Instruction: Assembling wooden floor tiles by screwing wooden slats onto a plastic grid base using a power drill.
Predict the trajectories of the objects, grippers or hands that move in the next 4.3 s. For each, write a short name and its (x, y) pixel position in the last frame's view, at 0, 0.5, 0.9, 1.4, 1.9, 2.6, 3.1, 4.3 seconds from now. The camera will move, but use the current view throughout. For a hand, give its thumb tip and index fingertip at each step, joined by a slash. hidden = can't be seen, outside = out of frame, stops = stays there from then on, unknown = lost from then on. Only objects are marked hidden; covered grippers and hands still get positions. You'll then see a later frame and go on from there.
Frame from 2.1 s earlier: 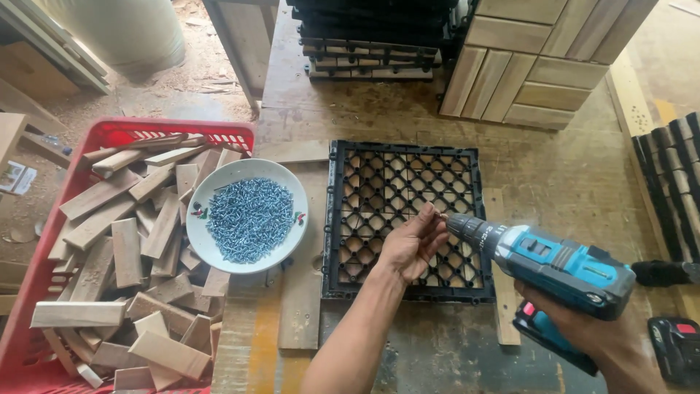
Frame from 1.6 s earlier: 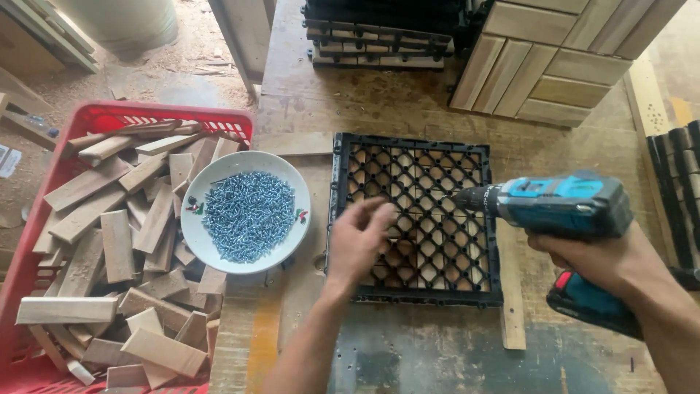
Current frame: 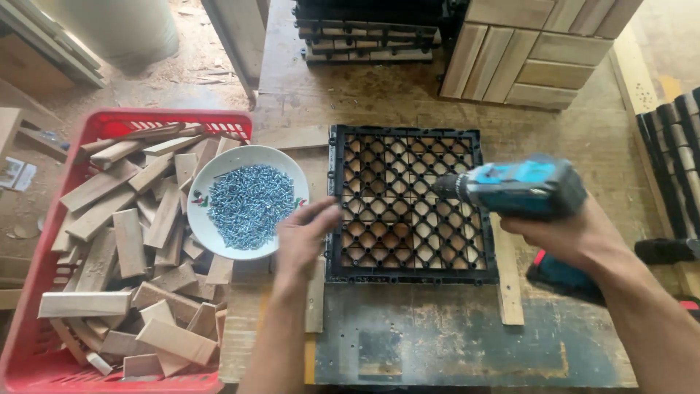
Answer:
blue cordless drill: (516, 189) (553, 257) (550, 274) (553, 222) (506, 204) (479, 193) (506, 234) (558, 287)
left hand: (337, 211)/(331, 198) (420, 202)/(424, 209) (423, 210)/(432, 217) (378, 189)/(422, 218) (266, 201)/(263, 195) (267, 215)/(265, 217) (290, 202)/(276, 195) (430, 206)/(431, 204)
right hand: (506, 225)/(512, 196) (521, 277)/(537, 246) (531, 283)/(534, 232) (517, 256)/(537, 243) (500, 239)/(494, 216) (480, 230)/(492, 211) (494, 268)/(500, 248) (509, 295)/(522, 248)

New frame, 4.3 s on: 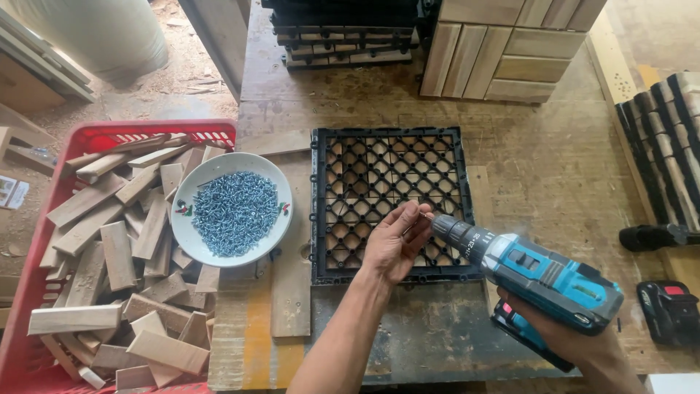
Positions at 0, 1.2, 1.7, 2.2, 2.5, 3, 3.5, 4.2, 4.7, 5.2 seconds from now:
blue cordless drill: (541, 280) (526, 178) (524, 183) (505, 171) (499, 176) (509, 197) (506, 259) (489, 263) (492, 247) (460, 223)
small metal screw: (424, 213) (440, 199) (437, 201) hidden hidden hidden hidden hidden hidden hidden
small metal screw: hidden hidden hidden hidden hidden hidden (367, 218) (369, 215) (380, 216) (378, 243)
left hand: (414, 206)/(416, 203) (256, 227)/(235, 214) (256, 225)/(236, 214) (257, 226)/(238, 216) (254, 224)/(244, 221) (231, 217)/(224, 219) (350, 219)/(353, 209) (357, 202)/(364, 210) (368, 221)/(374, 226) (364, 215)/(360, 210)
right hand: (494, 291)/(506, 244) (513, 215)/(524, 214) (511, 218)/(516, 205) (511, 211)/(505, 188) (504, 207)/(504, 193) (508, 233)/(514, 209) (465, 283)/(477, 272) (454, 284)/(466, 266) (471, 275)/(474, 219) (452, 261)/(448, 219)

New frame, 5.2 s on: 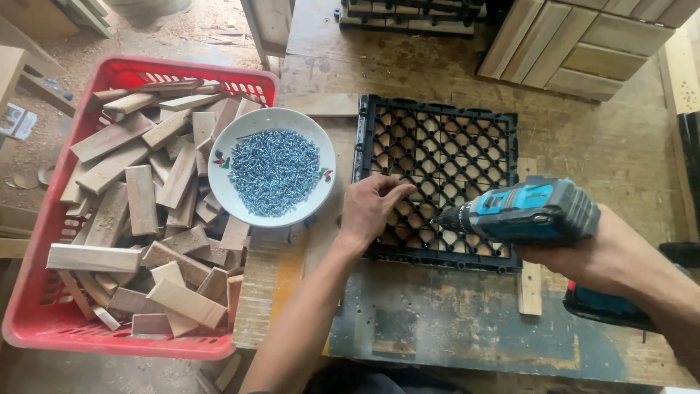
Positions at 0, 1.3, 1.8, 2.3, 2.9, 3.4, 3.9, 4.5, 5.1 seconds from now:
blue cordless drill: (527, 212) (497, 196) (520, 230) (558, 244) (556, 211) (518, 179) (540, 185) (540, 190) (530, 186)
small metal screw: hidden hidden hidden (436, 185) (437, 190) (418, 183) (421, 184) stops
left hand: (411, 191)/(405, 186) (407, 196)/(405, 189) (411, 202)/(410, 192) (421, 178)/(429, 181) (392, 182)/(385, 175) (325, 178)/(316, 169) (427, 192)/(420, 174) (429, 192)/(422, 183) (428, 193)/(424, 183)
right hand: (514, 250)/(509, 207) (501, 235)/(495, 217) (518, 260)/(509, 212) (507, 262)/(521, 273) (526, 245)/(537, 247) (500, 218)/(509, 219) (505, 221)/(521, 234) (504, 225)/(526, 229) (498, 221)/(503, 187)

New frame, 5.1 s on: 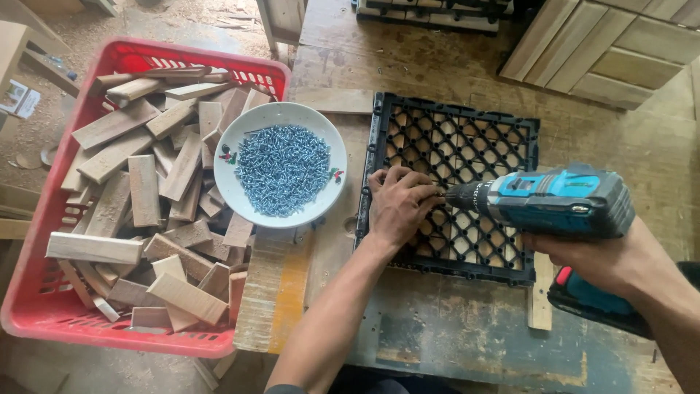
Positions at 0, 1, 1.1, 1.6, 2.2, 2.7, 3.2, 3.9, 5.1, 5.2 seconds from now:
blue cordless drill: (558, 201) (499, 157) (495, 160) (548, 229) (576, 261) (578, 265) (583, 263) (557, 146) (578, 231) (579, 240)
small metal screw: hidden hidden hidden hidden hidden (455, 186) (457, 190) (453, 153) hidden hidden
left hand: (444, 199)/(439, 188) (322, 164)/(308, 146) (309, 166)/(288, 153) (307, 177)/(298, 169) (294, 163)/(289, 158) (440, 173)/(442, 177) (451, 180)/(455, 184) (323, 169)/(298, 155) (421, 175)/(426, 178) (430, 171)/(435, 176)
right hand: (521, 237)/(527, 200) (508, 198)/(503, 176) (507, 200)/(502, 179) (526, 261)/(540, 221) (542, 277)/(565, 238) (529, 275)/(544, 263) (551, 278)/(558, 235) (535, 187)/(549, 189) (530, 252)/(545, 243) (526, 257)/(542, 261)

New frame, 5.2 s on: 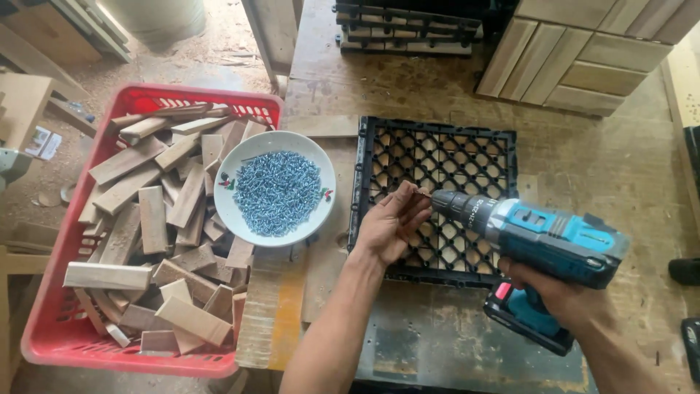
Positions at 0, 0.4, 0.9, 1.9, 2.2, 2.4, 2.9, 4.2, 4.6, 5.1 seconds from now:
blue cordless drill: (549, 241) (548, 259) (523, 250) (493, 156) (460, 139) (440, 117) (436, 145) (691, 296) stops
wooden slat tile with black plastic grid base: (435, 199) (435, 199) (435, 199) (435, 199) (435, 199) (435, 199) (435, 199) (427, 199) (433, 197) (495, 140)
small metal screw: (422, 193) (427, 214) (414, 197) (409, 168) (399, 169) hidden hidden hidden hidden hidden
left hand: (407, 186)/(414, 191) (420, 202)/(427, 208) (399, 184)/(412, 189) (427, 213)/(378, 169) (428, 209)/(381, 169) (428, 209)/(380, 169) (426, 207)/(382, 172) (371, 284)/(391, 221) (375, 276)/(384, 222) (419, 138)/(414, 115)
right hand: (503, 261)/(518, 264) (525, 278)/(523, 219) (509, 270)/(512, 214) (487, 198)/(497, 192) (472, 184)/(479, 183) (464, 169)/(467, 156) (464, 175)/(457, 158) (503, 294)/(476, 233) (530, 290)/(479, 229) (610, 172)/(578, 130)

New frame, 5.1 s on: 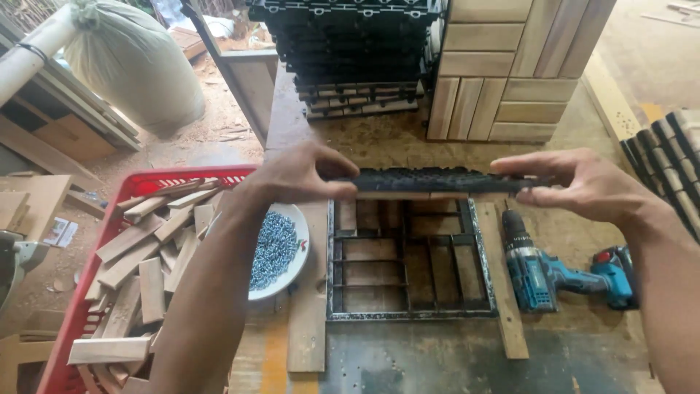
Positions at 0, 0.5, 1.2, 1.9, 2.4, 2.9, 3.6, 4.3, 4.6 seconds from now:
wooden slat tile with black plastic grid base: (437, 182) (420, 134) (412, 201) (475, 188) (574, 200) outside outside outside outside
left hand: (354, 191)/(356, 172) (364, 163)/(334, 139) (358, 207)/(353, 225) (379, 216)/(378, 217) (466, 205)/(463, 199) (578, 222)/(563, 192) (630, 303)/(624, 288) (390, 325)/(374, 278) (392, 319)/(376, 279)
right hand: (524, 198)/(496, 166) (463, 162)/(470, 146) (484, 222)/(485, 213) (559, 259)/(565, 237) (651, 299)/(652, 280) outside outside (424, 334)/(423, 291) (421, 324)/(420, 290)

